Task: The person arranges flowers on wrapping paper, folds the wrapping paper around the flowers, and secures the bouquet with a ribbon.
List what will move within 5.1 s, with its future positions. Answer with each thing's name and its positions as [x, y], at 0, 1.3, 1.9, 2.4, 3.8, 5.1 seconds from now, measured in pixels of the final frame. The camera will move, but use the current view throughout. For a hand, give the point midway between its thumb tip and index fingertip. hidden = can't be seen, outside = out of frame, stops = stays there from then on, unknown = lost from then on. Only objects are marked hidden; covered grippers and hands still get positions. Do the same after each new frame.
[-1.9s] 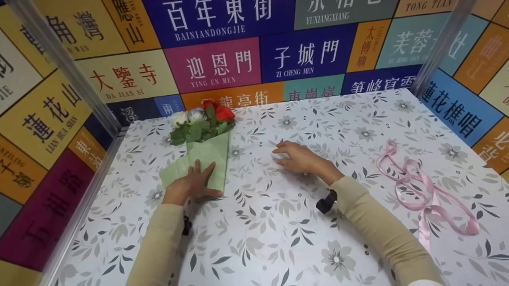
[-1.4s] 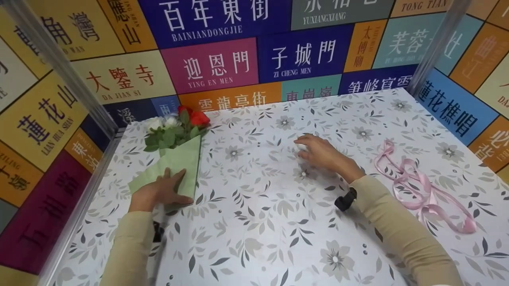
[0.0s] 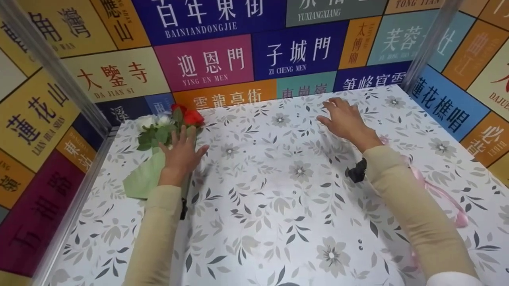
pink satin ribbon: [425, 184] hidden [379, 179] [335, 176] [280, 177] [290, 176]
left hand: [207, 133] [195, 162] [228, 164] [281, 159] [251, 152] [250, 160]

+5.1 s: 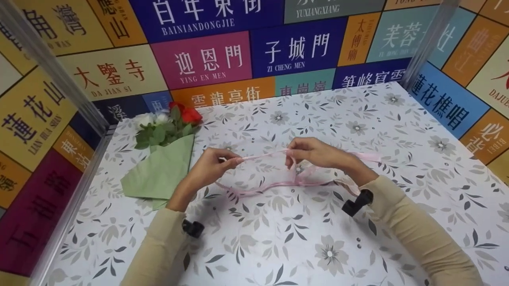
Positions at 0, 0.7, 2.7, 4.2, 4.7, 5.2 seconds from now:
pink satin ribbon: [288, 175] [255, 160] [265, 187] stops
left hand: [248, 159] [181, 172] [126, 196] [155, 165] [158, 165] [160, 170]
right hand: [293, 153] [348, 139] [408, 148] [263, 129] [227, 144] [206, 154]

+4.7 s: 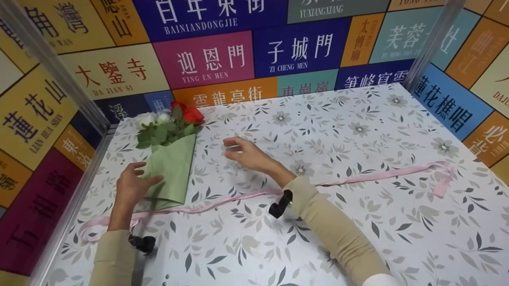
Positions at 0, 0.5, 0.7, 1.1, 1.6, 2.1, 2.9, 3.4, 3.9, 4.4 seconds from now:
rose bouquet wrapped in green paper: [169, 153] [169, 153] [169, 153] [169, 152] [172, 152] [175, 150] [190, 136] [205, 128] [219, 118] [247, 116]
left hand: [160, 165] [162, 170] [163, 172] [163, 178] [169, 177] [175, 176] [188, 155] [205, 144] [225, 137] [248, 135]
right hand: [230, 145] [208, 155] [203, 158] [197, 161] [188, 163] [192, 159] [210, 147] [226, 142] [243, 135] [267, 122]

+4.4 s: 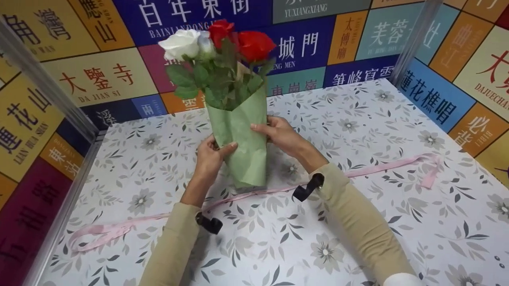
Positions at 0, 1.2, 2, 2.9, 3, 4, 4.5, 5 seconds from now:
rose bouquet wrapped in green paper: [236, 117] [267, 155] [269, 173] stops
pink satin ribbon: [261, 192] [261, 192] [261, 192] [261, 192] [261, 192] [245, 191] [245, 186] [245, 179]
left hand: [238, 135] [255, 159] [256, 174] [231, 184] [228, 189] [230, 176] [234, 163] [242, 154]
right hand: [256, 122] [285, 156] [288, 171] [328, 171] [339, 172] [354, 165] [348, 158] [324, 147]

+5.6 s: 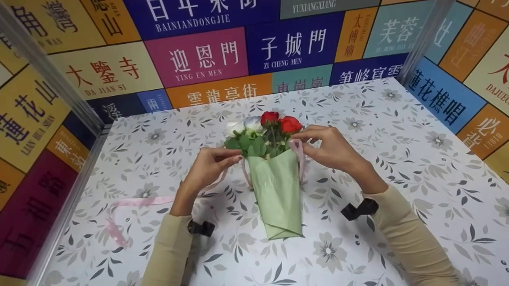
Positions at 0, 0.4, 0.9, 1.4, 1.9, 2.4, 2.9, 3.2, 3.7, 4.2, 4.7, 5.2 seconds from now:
pink satin ribbon: [247, 176] [247, 172] [245, 175] [248, 168] [251, 163] [251, 164] [247, 164] [246, 163] [247, 163] [258, 163] stops
left hand: [245, 152] [242, 147] [241, 153] [245, 147] [249, 149] [249, 149] [247, 146] [246, 145] [246, 145] [244, 146] [238, 148] [234, 150]
right hand: [301, 138] [291, 139] [281, 140] [266, 145] [259, 156] [261, 156] [257, 155] [260, 163] [258, 164] [272, 152] [277, 148] [294, 150]

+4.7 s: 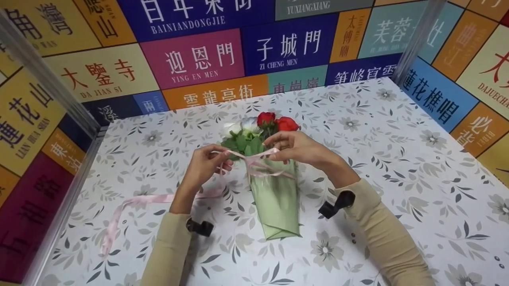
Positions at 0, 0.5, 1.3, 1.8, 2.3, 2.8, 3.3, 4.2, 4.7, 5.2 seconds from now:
pink satin ribbon: [254, 162] [255, 162] [256, 175] [257, 173] [257, 172] [261, 168] [263, 168] [266, 174] [270, 177] [274, 178]
left hand: [235, 148] [231, 151] [232, 153] [233, 154] [232, 153] [232, 153] [231, 154] [222, 170] [212, 180] [204, 184]
right hand: [273, 148] [290, 150] [279, 171] [282, 170] [278, 168] [281, 140] [285, 135] [325, 164] [339, 165] [349, 165]

